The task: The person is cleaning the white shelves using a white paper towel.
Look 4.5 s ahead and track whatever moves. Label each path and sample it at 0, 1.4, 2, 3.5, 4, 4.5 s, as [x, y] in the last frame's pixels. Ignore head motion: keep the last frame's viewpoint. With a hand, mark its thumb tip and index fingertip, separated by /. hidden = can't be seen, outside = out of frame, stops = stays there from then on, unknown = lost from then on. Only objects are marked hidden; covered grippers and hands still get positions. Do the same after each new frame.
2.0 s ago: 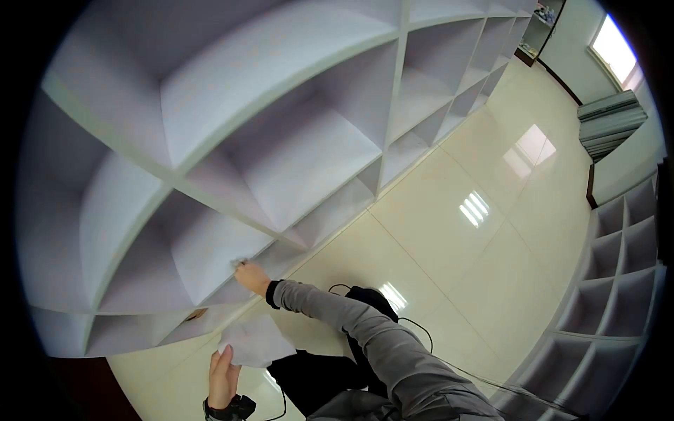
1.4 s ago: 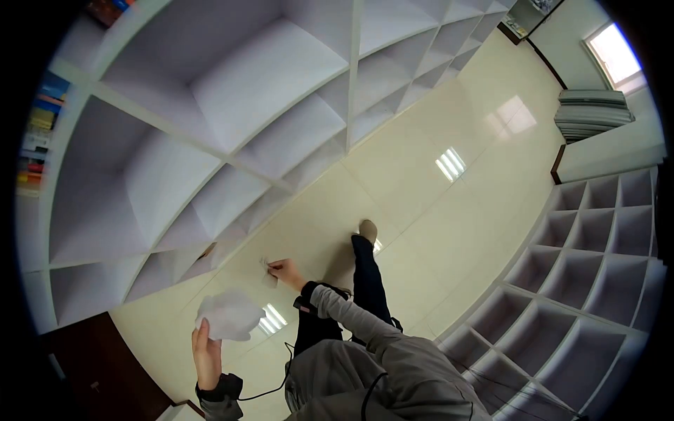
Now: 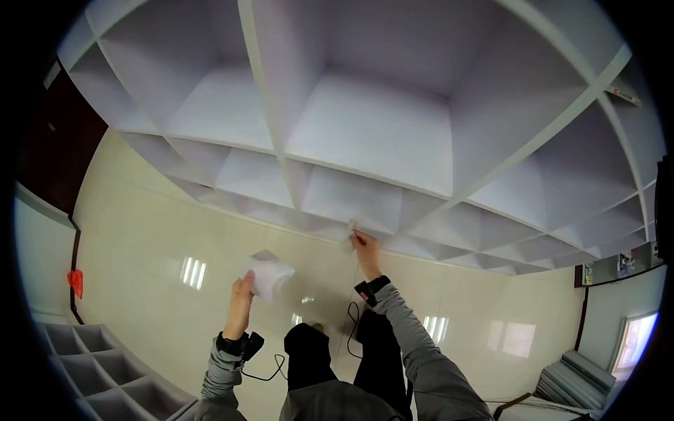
white paper towel: [266, 274] [251, 285] [244, 291] [262, 294] [271, 296] [270, 295]
crumpled dirty wipe: [353, 227] [270, 204] [330, 179] [315, 284] [374, 288] [352, 244]
left hand: [249, 271]/[258, 269] [233, 289]/[238, 277] [227, 296]/[233, 284] [250, 292]/[255, 286] [257, 296]/[262, 287] [253, 299]/[256, 291]
right hand: [354, 234]/[354, 229] [271, 213]/[273, 207] [325, 185]/[326, 185] [323, 295]/[320, 287] [379, 293]/[381, 281] [352, 257]/[351, 249]

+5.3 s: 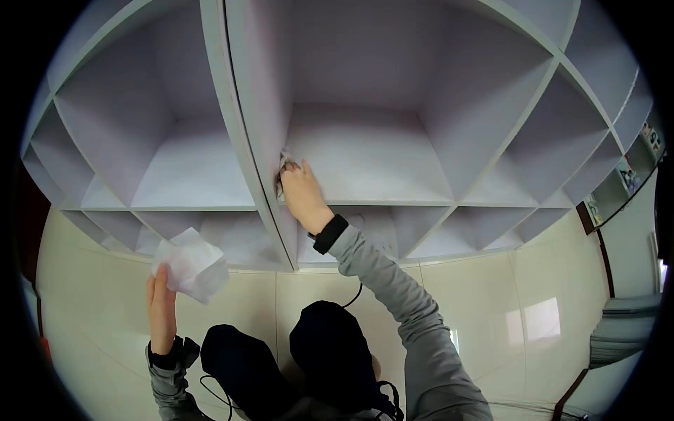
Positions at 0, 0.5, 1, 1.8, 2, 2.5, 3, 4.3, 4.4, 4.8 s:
white paper towel: [191, 264] [194, 265] [194, 266] [172, 283] [171, 284] [171, 279] [158, 290] [172, 293] [170, 292] [187, 278]
crumpled dirty wipe: [283, 172] [437, 181] [416, 178] [288, 178] [288, 178] [292, 149] [300, 121] hidden hidden [421, 157]
left hand: [159, 266]/[169, 262] [163, 265]/[172, 257] [157, 273]/[168, 266] [144, 285]/[154, 276] [141, 285]/[152, 278] [143, 282]/[155, 277] [130, 296]/[140, 297] [137, 298]/[150, 292] [137, 298]/[150, 293] [149, 284]/[162, 281]
right hand: [290, 182]/[286, 179] [437, 191]/[432, 184] [397, 190]/[398, 187] [305, 172]/[298, 158] [292, 183]/[285, 176] [297, 164]/[289, 156] [295, 125]/[293, 118] [407, 111]/[409, 109] [405, 116]/[408, 114] [425, 154]/[424, 152]

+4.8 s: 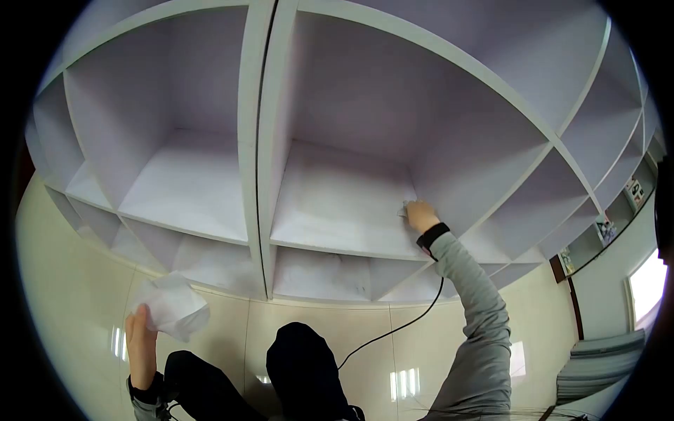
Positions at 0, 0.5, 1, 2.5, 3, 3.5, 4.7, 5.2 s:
white paper towel: [174, 305] [170, 304] [166, 314] [171, 316] [181, 321] [188, 316] [167, 330] [175, 325]
crumpled dirty wipe: [405, 212] [393, 224] [301, 178] [395, 198] [338, 193] [421, 249] [309, 207] [382, 204]
left hand: [136, 306]/[148, 303] [137, 300]/[146, 293] [131, 311]/[140, 304] [136, 317]/[145, 308] [146, 317]/[154, 310] [154, 310]/[163, 303] [136, 329]/[148, 324] [143, 323]/[154, 319]
right hand: [409, 209]/[408, 207] [394, 230]/[394, 222] [302, 188]/[300, 183] [397, 199]/[392, 194] [347, 199]/[340, 194] [422, 252]/[421, 247] [323, 215]/[311, 210] [381, 209]/[376, 206]

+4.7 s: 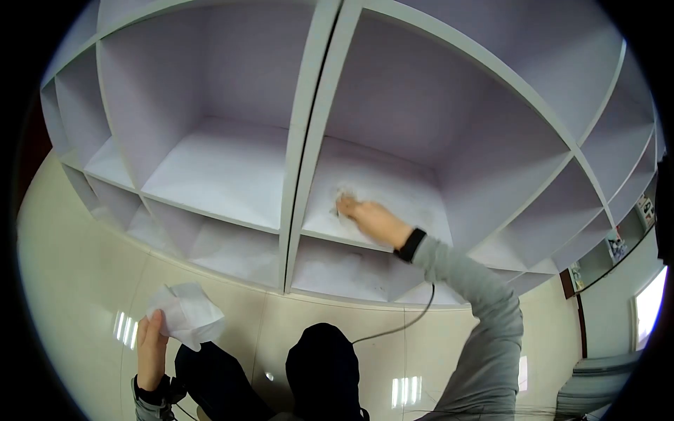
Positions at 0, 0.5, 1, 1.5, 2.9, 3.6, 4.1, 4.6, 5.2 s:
white paper towel: [187, 314] [196, 309] [190, 313] [183, 319] [194, 312] [184, 319] [189, 323] [212, 314] [209, 321]
crumpled dirty wipe: [342, 200] [410, 204] [357, 214] [358, 234] [415, 245] [375, 192] [351, 163] [387, 241] [361, 236]
left hand: [153, 310]/[167, 306] [162, 304]/[173, 302] [156, 310]/[169, 305] [149, 316]/[161, 312] [159, 307]/[171, 297] [150, 315]/[164, 309] [154, 321]/[168, 315] [180, 307]/[196, 302] [179, 312]/[194, 309]
right hand: [355, 210]/[344, 204] [409, 209]/[404, 205] [381, 219]/[376, 200] [367, 229]/[364, 225] [420, 244]/[421, 236] [423, 172]/[424, 170] [356, 162]/[349, 158] [400, 238]/[387, 233] [376, 234]/[366, 227]

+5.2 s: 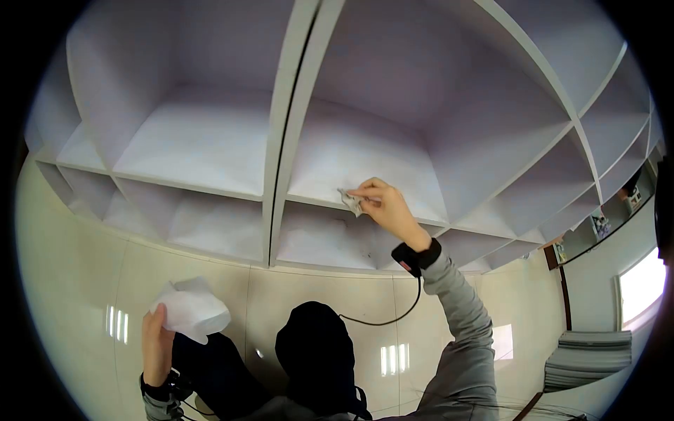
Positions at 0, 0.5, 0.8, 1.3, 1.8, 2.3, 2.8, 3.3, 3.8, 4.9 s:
white paper towel: [193, 308] [201, 303] [203, 300] [235, 288] [192, 288] [184, 288] [214, 299] [237, 300] [254, 292] [303, 269]
crumpled dirty wipe: [352, 200] [386, 182] [336, 212] [378, 190] [277, 213] [350, 212] [410, 240] [401, 260] [453, 260] [493, 227]
left hand: [159, 303]/[175, 297] [165, 299]/[180, 293] [164, 293]/[178, 284] [197, 277]/[212, 269] [162, 286]/[177, 270] [154, 288]/[168, 273] [178, 297]/[195, 281] [206, 294]/[219, 283] [229, 283]/[239, 273] [288, 257]/[284, 246]
right hand: [369, 197]/[357, 190] [392, 185]/[387, 178] [354, 214]/[345, 202] [382, 200]/[382, 196] [285, 213]/[280, 201] [361, 215]/[352, 201] [416, 248]/[415, 238] [407, 264]/[398, 254] [453, 267]/[452, 256] [496, 229]/[495, 224]

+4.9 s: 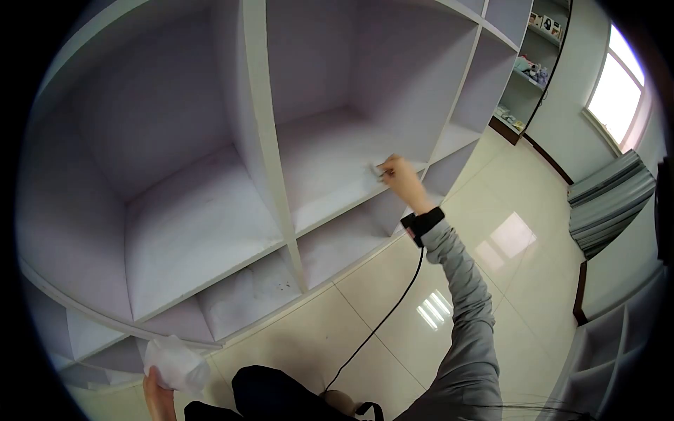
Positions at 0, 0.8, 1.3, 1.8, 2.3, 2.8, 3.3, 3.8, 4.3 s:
white paper towel: [177, 364] [183, 364] [184, 366] [187, 361] [190, 354] [194, 348] [188, 360] [196, 358] [174, 376]
crumpled dirty wipe: [378, 172] [286, 191] [361, 143] [285, 184] [349, 132] [334, 184] [397, 145] [329, 196] [385, 152]
right hand: [384, 172]/[379, 167] [293, 189]/[290, 186] [361, 142]/[360, 139] [285, 184]/[276, 184] [346, 134]/[344, 128] [333, 184]/[323, 182] [394, 145]/[394, 144] [333, 197]/[320, 193] [386, 151]/[382, 149]

